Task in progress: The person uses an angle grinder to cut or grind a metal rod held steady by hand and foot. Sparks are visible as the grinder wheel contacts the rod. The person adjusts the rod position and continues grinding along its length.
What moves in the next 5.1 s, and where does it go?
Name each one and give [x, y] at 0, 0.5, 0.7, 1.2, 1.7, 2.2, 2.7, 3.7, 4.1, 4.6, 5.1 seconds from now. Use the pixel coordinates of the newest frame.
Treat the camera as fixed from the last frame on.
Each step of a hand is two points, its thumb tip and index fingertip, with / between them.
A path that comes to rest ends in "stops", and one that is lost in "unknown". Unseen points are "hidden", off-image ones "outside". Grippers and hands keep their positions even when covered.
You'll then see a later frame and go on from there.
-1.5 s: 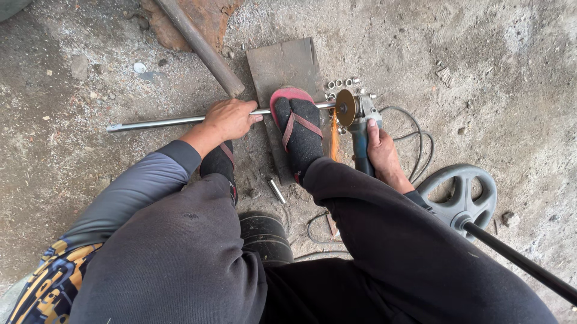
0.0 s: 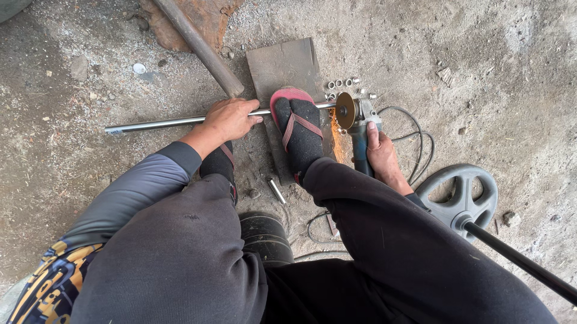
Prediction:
left hand: [261, 119]/[255, 109] [261, 121]/[254, 109] [261, 120]/[253, 109] [261, 120]/[254, 109] [264, 115]/[252, 116] [264, 114]/[252, 117] [265, 114]/[252, 116] [249, 114]/[236, 116] [250, 113]/[239, 114] stops

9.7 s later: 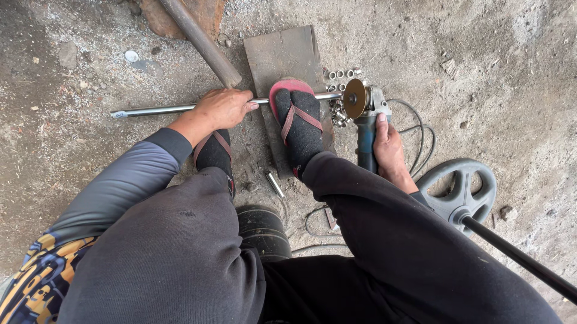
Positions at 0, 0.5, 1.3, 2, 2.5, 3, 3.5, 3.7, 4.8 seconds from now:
left hand: [257, 105]/[244, 105] [255, 105]/[243, 106] [257, 106]/[245, 106] [246, 102]/[233, 106] [246, 103]/[232, 104] [245, 107]/[235, 101] [246, 107]/[233, 103] stops

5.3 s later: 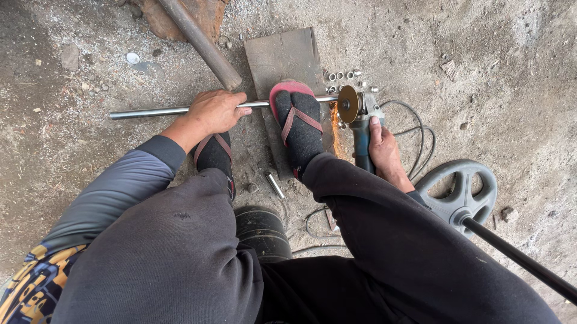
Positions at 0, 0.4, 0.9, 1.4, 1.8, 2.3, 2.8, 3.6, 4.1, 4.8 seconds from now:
blue angle grinder: [361, 127] [360, 128] [360, 129] [360, 128] [360, 128] [356, 129] [393, 133] [398, 127] [374, 134] [368, 133]
left hand: [250, 111]/[239, 110] [249, 112]/[240, 106] [247, 113]/[239, 105] [250, 110]/[238, 107] [250, 112]/[240, 107] [250, 111]/[242, 106] [249, 101]/[244, 92] [256, 108]/[249, 104] [246, 107]/[239, 105] [248, 104]/[244, 102]
right hand: [376, 118]/[367, 132] [376, 118]/[367, 134] [376, 119]/[366, 135] [376, 120]/[365, 134] [375, 120]/[365, 134] [370, 121]/[367, 135] [421, 132]/[378, 132] [432, 106]/[388, 116] [391, 114]/[376, 124] [382, 112]/[369, 124]

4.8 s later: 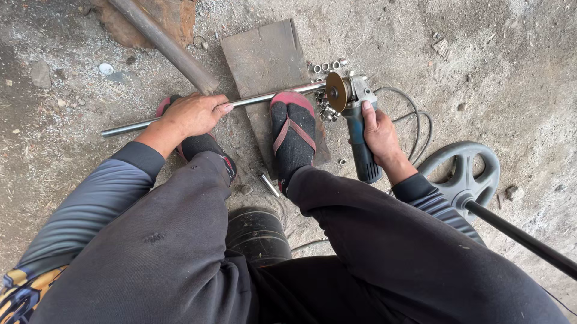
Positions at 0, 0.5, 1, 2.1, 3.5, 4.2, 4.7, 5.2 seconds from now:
left hand: [230, 107]/[227, 105] [230, 109]/[227, 108] [232, 110]/[228, 109] [234, 114]/[220, 118] [235, 120]/[222, 115] stops

